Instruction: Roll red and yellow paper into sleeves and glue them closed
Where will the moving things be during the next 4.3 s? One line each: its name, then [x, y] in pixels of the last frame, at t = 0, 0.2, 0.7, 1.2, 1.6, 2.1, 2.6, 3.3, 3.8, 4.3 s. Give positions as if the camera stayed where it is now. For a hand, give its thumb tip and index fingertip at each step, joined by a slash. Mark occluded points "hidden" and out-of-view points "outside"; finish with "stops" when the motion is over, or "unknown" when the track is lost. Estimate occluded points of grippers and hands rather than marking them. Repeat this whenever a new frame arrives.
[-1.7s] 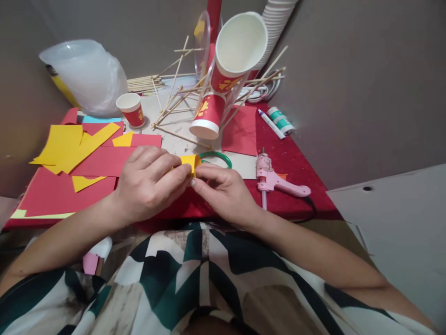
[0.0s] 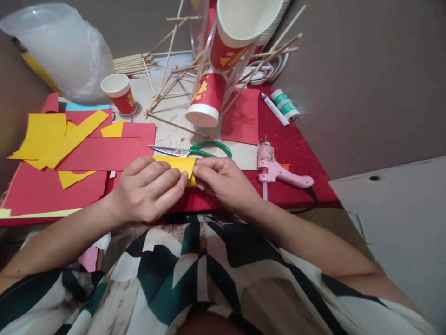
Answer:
yellow paper sleeve: [177, 167] [176, 167] [175, 149] [187, 121] [198, 151] [189, 130] [163, 126] [175, 128] [164, 140] [166, 141]
left hand: [181, 182]/[185, 183] [181, 183]/[187, 183] [174, 186]/[184, 185] [163, 161]/[140, 100] [175, 201]/[194, 164] [169, 181]/[191, 123] [161, 156]/[178, 124] [136, 111]/[106, 49] [163, 136]/[143, 77] [164, 133]/[150, 84]
right hand: [190, 169]/[204, 187] [192, 169]/[204, 188] [195, 154]/[202, 171] [210, 140]/[210, 138] [204, 167]/[206, 174] [191, 150]/[195, 153] [179, 145]/[182, 148] [189, 148]/[192, 149] [179, 157]/[179, 160] [181, 156]/[179, 161]

